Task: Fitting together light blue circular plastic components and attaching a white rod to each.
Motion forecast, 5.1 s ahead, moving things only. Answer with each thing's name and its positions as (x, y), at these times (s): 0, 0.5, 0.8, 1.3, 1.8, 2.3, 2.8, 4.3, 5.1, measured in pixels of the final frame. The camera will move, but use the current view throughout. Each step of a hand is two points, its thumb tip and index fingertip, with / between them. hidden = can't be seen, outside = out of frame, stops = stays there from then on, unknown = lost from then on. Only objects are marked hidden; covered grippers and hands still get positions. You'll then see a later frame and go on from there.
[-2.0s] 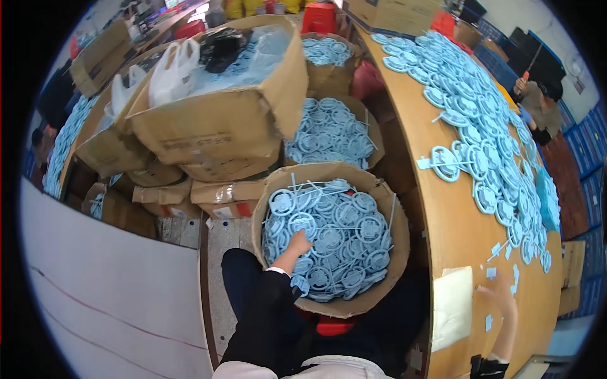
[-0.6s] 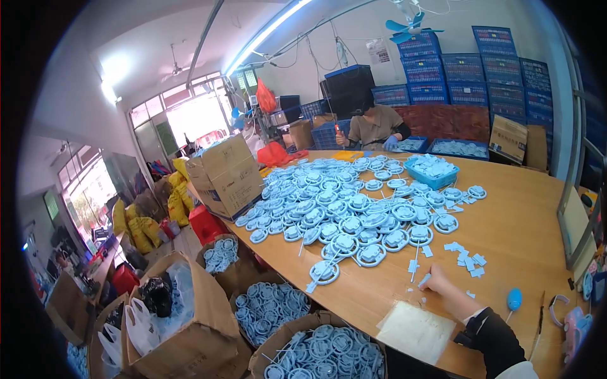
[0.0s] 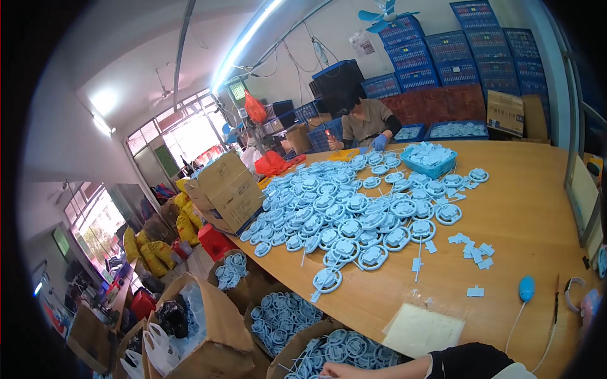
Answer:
right hand: outside/(320, 375) outside outside outside outside outside outside outside outside

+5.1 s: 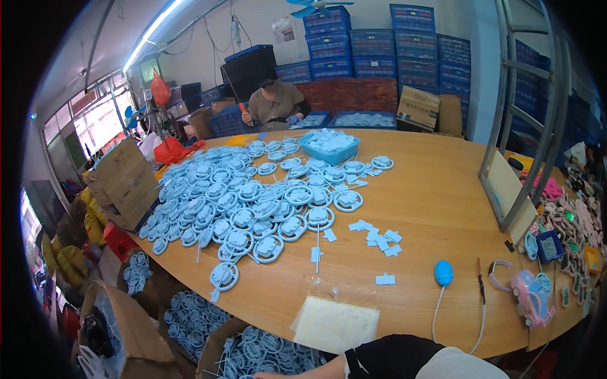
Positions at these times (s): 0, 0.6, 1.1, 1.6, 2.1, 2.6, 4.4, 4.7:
light blue ring with rod: outside (265, 370) hidden hidden hidden hidden hidden hidden
small light blue cover plate: outside (266, 370) hidden hidden hidden hidden hidden hidden
light blue ring with rod: hidden hidden hidden hidden hidden (275, 365) outside outside
small light blue cover plate: (385, 280) (385, 280) (385, 280) (385, 280) (385, 280) (386, 279) outside outside
left hand: outside outside outside (305, 374)/(292, 371) (277, 344)/(270, 355) (271, 366)/(264, 365) outside outside
right hand: outside (254, 367)/(255, 361) (327, 209)/(341, 192) (443, 281)/(439, 259) (444, 286)/(440, 267) (395, 288)/(395, 268) outside outside

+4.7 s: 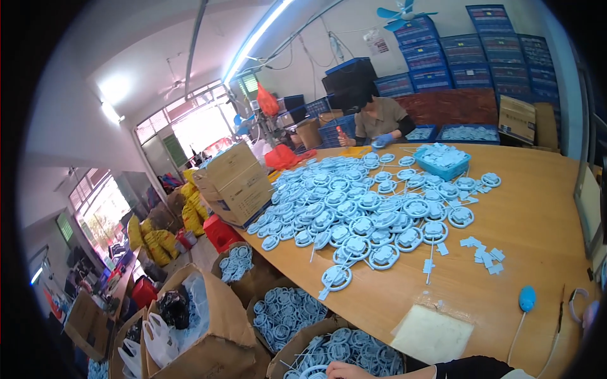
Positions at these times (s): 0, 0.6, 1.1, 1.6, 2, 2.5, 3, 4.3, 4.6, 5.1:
light blue ring with rod: (317, 374) outside outside outside outside outside outside hidden hidden hidden
right hand: outside outside/(330, 376) outside/(337, 378) outside/(341, 377) outside/(336, 378) outside/(341, 377) outside/(341, 373) (402, 277)/(404, 251) (400, 279)/(402, 261) (433, 259)/(443, 245)

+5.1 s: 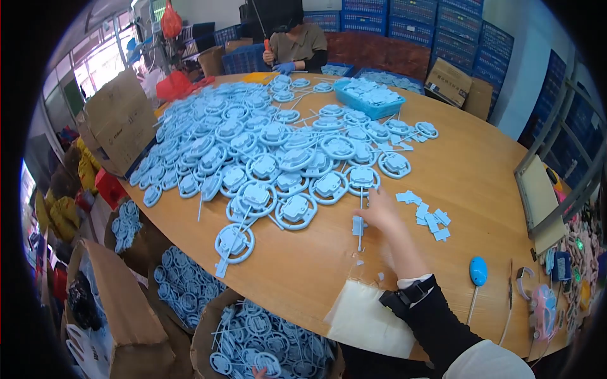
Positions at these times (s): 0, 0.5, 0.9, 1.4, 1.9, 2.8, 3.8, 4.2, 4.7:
light blue ring with rod: (267, 365) (267, 368) (268, 371) (269, 377) outside outside hidden hidden hidden
small light blue cover plate: hidden hidden hidden (340, 291) outside outside hidden hidden hidden
small light blue cover plate: (358, 226) (358, 226) (365, 237) (392, 242) stops
left hand: (267, 364)/(258, 363) outside/(262, 371) outside outside outside outside (288, 366)/(284, 361) (287, 350)/(280, 349) (291, 345)/(269, 346)
right hand: (361, 213)/(373, 196) (361, 212)/(365, 207) (356, 224)/(361, 215) (334, 296)/(323, 280) outside outside (343, 189)/(365, 168) (411, 201)/(409, 192) (402, 195)/(409, 195)

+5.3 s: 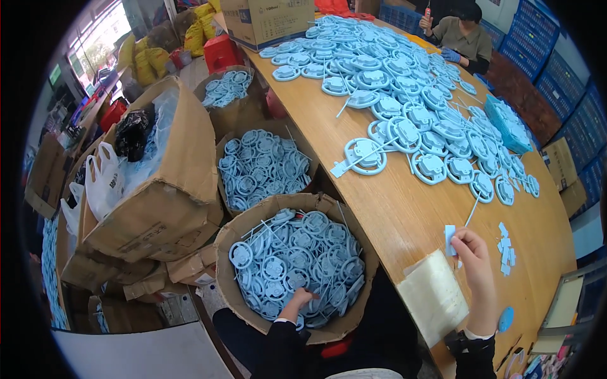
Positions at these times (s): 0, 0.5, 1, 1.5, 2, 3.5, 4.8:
light blue ring with rod: hidden (297, 292) (311, 310) (309, 314) (307, 319) (315, 312) hidden
small light blue cover plate: (451, 240) (344, 308) (322, 333) (319, 330) (314, 334) (323, 322) hidden
left hand: (321, 297)/(311, 295) (284, 301)/(259, 284) (305, 326)/(275, 303) (325, 332)/(274, 309) (329, 331)/(276, 313) (317, 335)/(291, 302) (306, 294)/(303, 293)
right hand: (451, 244)/(455, 243) (350, 303)/(348, 279) (331, 322)/(325, 302) (330, 322)/(322, 305) (326, 329)/(320, 309) (321, 323)/(315, 292) (483, 235)/(492, 222)

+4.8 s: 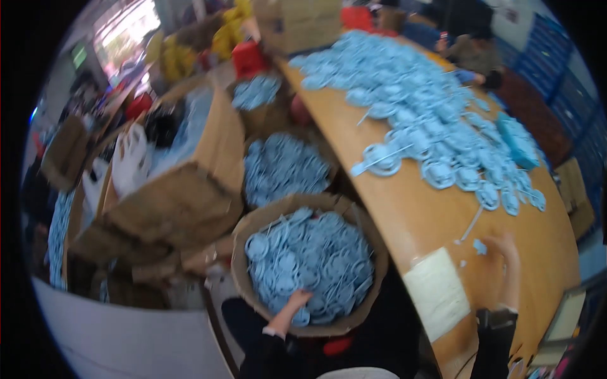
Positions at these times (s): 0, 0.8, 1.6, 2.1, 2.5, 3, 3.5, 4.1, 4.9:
light blue ring with rod: hidden hidden (289, 294) (329, 303) (326, 302) (319, 300) (329, 297) (277, 295) (258, 312)
small light blue cover plate: hidden (501, 251) (342, 294) (333, 295) (345, 288) (356, 301) (334, 296) hidden hidden
left hand: (312, 293)/(309, 294) (309, 287)/(301, 287) (291, 298)/(281, 285) (336, 320)/(330, 303) (323, 309)/(315, 290) (332, 319)/(310, 293) (341, 309)/(323, 284) (285, 306)/(265, 286) (262, 318)/(254, 305)
right hand: (484, 242)/(493, 231) (498, 256)/(507, 251) (340, 294)/(340, 292) (335, 291)/(333, 292) (355, 280)/(358, 275) (351, 305)/(359, 297) (343, 295)/(337, 284) (354, 284)/(351, 273) (319, 314)/(315, 313)

